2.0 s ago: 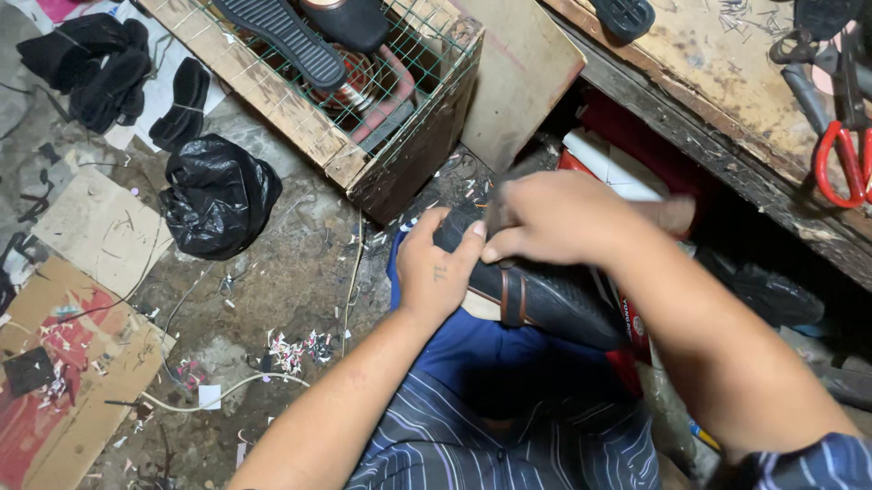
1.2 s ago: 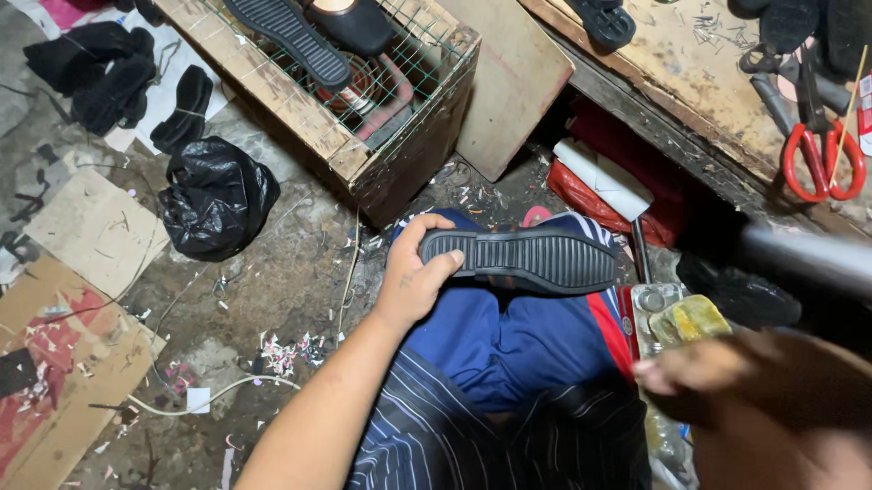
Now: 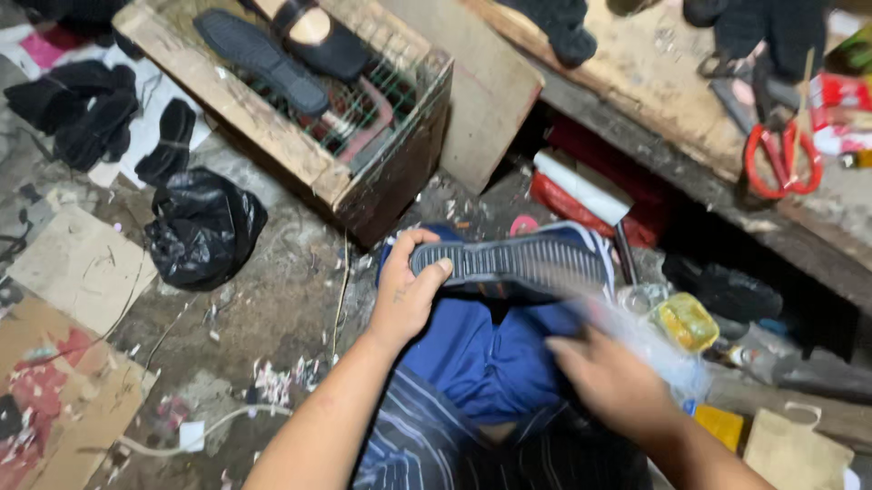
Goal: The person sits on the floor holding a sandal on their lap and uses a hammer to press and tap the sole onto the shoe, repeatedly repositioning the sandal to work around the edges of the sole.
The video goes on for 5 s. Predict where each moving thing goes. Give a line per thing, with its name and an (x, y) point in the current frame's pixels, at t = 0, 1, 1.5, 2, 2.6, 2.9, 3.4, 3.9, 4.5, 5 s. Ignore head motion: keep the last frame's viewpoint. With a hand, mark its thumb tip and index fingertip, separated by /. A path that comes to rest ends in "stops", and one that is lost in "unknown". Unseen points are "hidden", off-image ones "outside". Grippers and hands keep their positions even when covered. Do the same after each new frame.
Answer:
black strapped shoe on a wooden last: (507, 264) (508, 277) (522, 275) (523, 276) (518, 272) (522, 269) (508, 264) (510, 268) (515, 268) (523, 275)
cobbler's hammer with wooden handle: (586, 310) (574, 301) (820, 405) (637, 296) (620, 339) (605, 339) (584, 316) (629, 309) (534, 295) (526, 299)
left hand: (446, 265)/(440, 242) (483, 264)/(486, 255) (496, 291)/(512, 247) (500, 309)/(556, 236) (497, 297)/(554, 230) (499, 283)/(554, 228) (459, 288)/(459, 232) (459, 287)/(453, 243) (463, 294)/(452, 247) (471, 304)/(458, 246)
right hand: (568, 355)/(587, 347) (577, 351)/(599, 343) (614, 352)/(624, 361) (634, 358)/(640, 370) (649, 393)/(658, 383) (607, 374)/(629, 367) (592, 370)/(616, 366) (623, 361)/(623, 364) (557, 331)/(574, 318) (550, 360)/(562, 354)

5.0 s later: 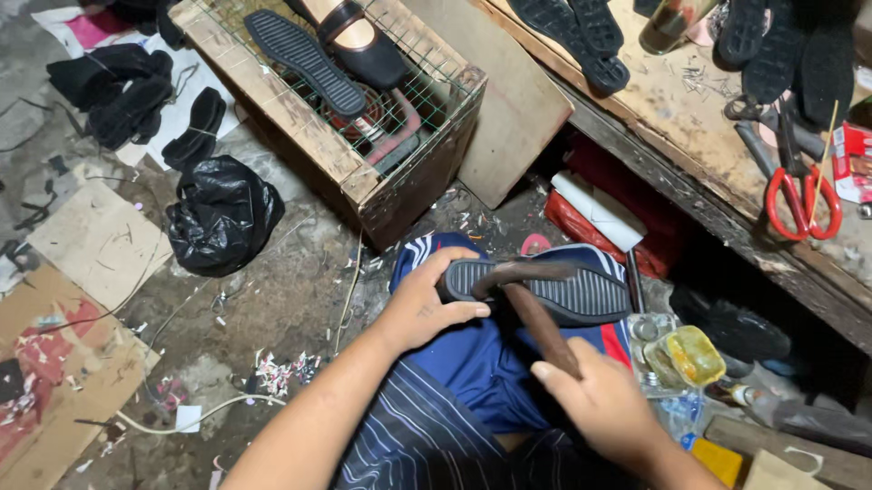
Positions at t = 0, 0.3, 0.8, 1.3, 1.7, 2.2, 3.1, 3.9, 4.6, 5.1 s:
black strapped shoe on a wooden last: (537, 291) (506, 310) (476, 329) (472, 333) (470, 332) (474, 327) (472, 343) (548, 379) (476, 326) (478, 323)
cobbler's hammer with wooden handle: (534, 316) (734, 379) (557, 288) (546, 292) (541, 306) (560, 270) (592, 294) (689, 432) (576, 281) (570, 276)
left hand: (483, 315)/(476, 257) (459, 283)/(454, 228) (479, 275)/(482, 252) (471, 256)/(473, 254) (473, 257)/(473, 254) (468, 247)/(479, 258) (488, 332)/(486, 265) (562, 409)/(556, 320) (484, 296)/(504, 272) (486, 291)/(508, 269)
right hand: (553, 378)/(565, 374) (678, 385)/(665, 357) (528, 309)/(539, 309) (514, 302)/(519, 311) (509, 333)/(525, 339) (527, 268)/(530, 288) (548, 317)/(560, 304) (604, 415)/(618, 382) (528, 294)/(547, 274) (518, 289)/(542, 275)

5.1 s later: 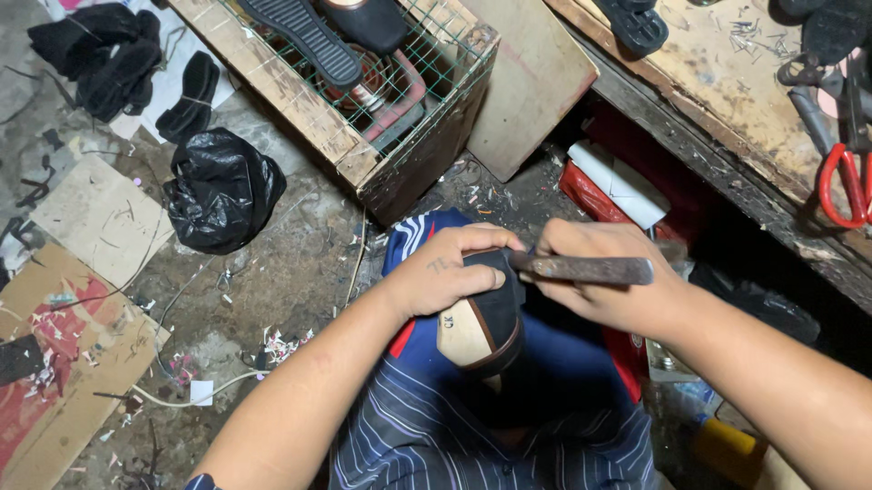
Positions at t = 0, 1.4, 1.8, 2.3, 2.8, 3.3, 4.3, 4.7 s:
black strapped shoe on a wooden last: (486, 316) (498, 319) (498, 349) (508, 282) (527, 260) (532, 247) (543, 235) (548, 240)
cobbler's hammer with wooden handle: (589, 269) (644, 313) (644, 345) (643, 396) (585, 377) (610, 381) (592, 363) (613, 354)
left hand: (495, 282)/(519, 258) (515, 380)/(530, 241) (515, 393)/(529, 316) (492, 288)/(502, 267) (533, 268)/(531, 252) (532, 269)/(511, 246) (542, 270)/(514, 243) (544, 279)/(521, 238)
right hand: (530, 283)/(557, 267) (572, 329)/(605, 310) (567, 372)/(602, 360) (563, 388)/(573, 368) (568, 364)/(577, 346) (570, 354)/(578, 353) (560, 350)/(572, 353) (563, 338)/(581, 343)

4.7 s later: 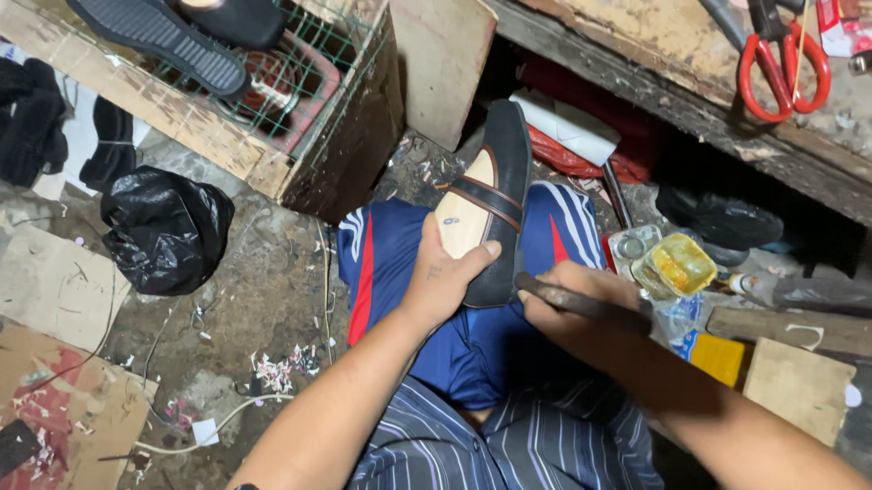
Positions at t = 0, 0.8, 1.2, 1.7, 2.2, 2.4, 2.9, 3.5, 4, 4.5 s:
black strapped shoe on a wooden last: (492, 204) (442, 217) (393, 266) (401, 266) (405, 266) (404, 282) (417, 305) (420, 310) (422, 294) (423, 304)
cobbler's hammer with wooden handle: (579, 302) (564, 262) (484, 294) (508, 270) (477, 233) (509, 266) (513, 273) (523, 308) (498, 234) (456, 179)
left hand: (495, 244)/(466, 208) (458, 295)/(422, 220) (356, 182)/(344, 171) (378, 182)/(352, 175) (383, 186)/(345, 180) (370, 200)/(343, 183) (408, 234)/(370, 205) (365, 207)/(388, 207) (364, 199)/(401, 205) (403, 217)/(396, 204)
right hand: (529, 298)/(547, 299) (511, 319)/(517, 235) (466, 303)/(460, 262) (472, 298)/(475, 280) (457, 273)/(467, 277) (465, 297)/(474, 280) (478, 301)/(485, 295) (484, 328)/(497, 306) (455, 261)/(471, 240) (412, 188)/(429, 203)

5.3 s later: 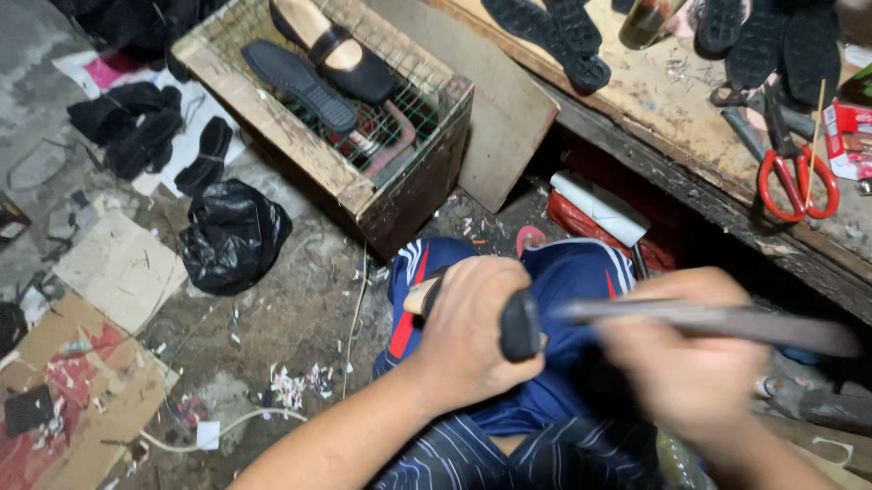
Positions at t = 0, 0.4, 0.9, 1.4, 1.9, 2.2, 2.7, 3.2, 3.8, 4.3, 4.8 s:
black strapped shoe on a wooden last: (504, 320) (478, 305) (518, 296) (512, 270) (517, 286) (517, 286) (513, 283) (512, 284) (514, 277) (502, 287) (500, 284)
cobbler's hammer with wooden handle: (681, 317) (644, 323) (719, 356) (624, 319) (653, 292) (621, 276) (584, 267) (583, 265) (635, 258) (654, 343) (635, 340)
left hand: (536, 346)/(524, 278) (573, 364)/(544, 270) (506, 346)/(520, 254) (510, 312)/(508, 253) (516, 330)/(522, 266) (517, 328)/(517, 267) (513, 325)/(512, 265) (512, 325)/(515, 259) (518, 320)/(516, 258) (467, 213)/(450, 217) (481, 203)/(461, 203)
right hand: (623, 320)/(634, 316) (566, 362)/(614, 281) (668, 354)/(653, 336) (608, 362)/(615, 327) (638, 309)/(637, 300) (601, 298)/(600, 282) (568, 287)/(575, 264) (560, 282)/(578, 269) (613, 278)/(613, 268) (624, 356)/(611, 338) (583, 353)/(603, 337)

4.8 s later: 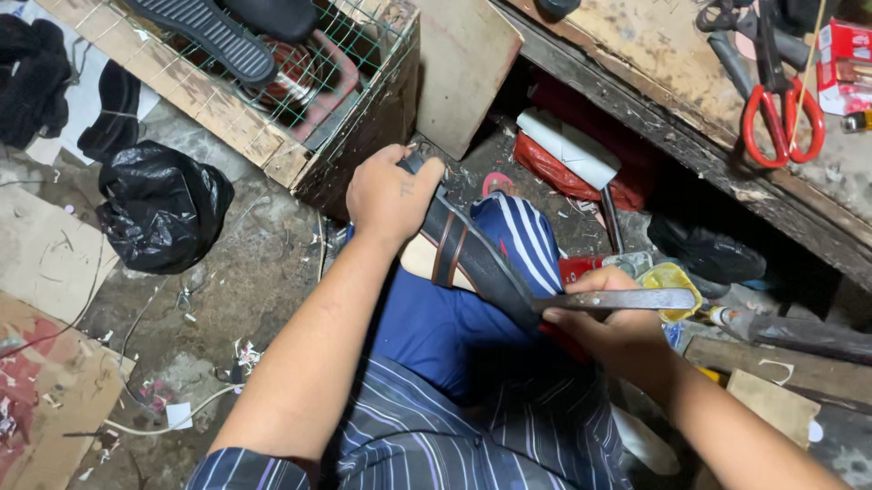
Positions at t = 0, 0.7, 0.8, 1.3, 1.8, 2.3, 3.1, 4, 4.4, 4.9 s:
black strapped shoe on a wooden last: (466, 250) (462, 252) (465, 251) (477, 246) (479, 246) (485, 247) (480, 250) stops
cobbler's hammer with wooden handle: (606, 299) (542, 210) (528, 197) (587, 296) (522, 270) (696, 252) (602, 283) (802, 348) (727, 382) (616, 288)
left hand: (439, 161)/(417, 162) (435, 170)/(409, 166) (434, 168)/(409, 166) (417, 252)/(400, 222) (424, 249)/(405, 223) (420, 251)/(401, 226) (446, 280)/(451, 235) (447, 278)/(451, 227) (451, 270)/(457, 227) (445, 277)/(451, 228)
right hand: (555, 316)/(575, 297) (492, 246)/(513, 224) (485, 232)/(502, 214) (550, 331)/(550, 314) (533, 319)/(553, 295) (554, 317)/(571, 293) (583, 309)/(587, 301) (640, 375)/(633, 368) (564, 353)/(586, 340) (603, 349)/(603, 354)

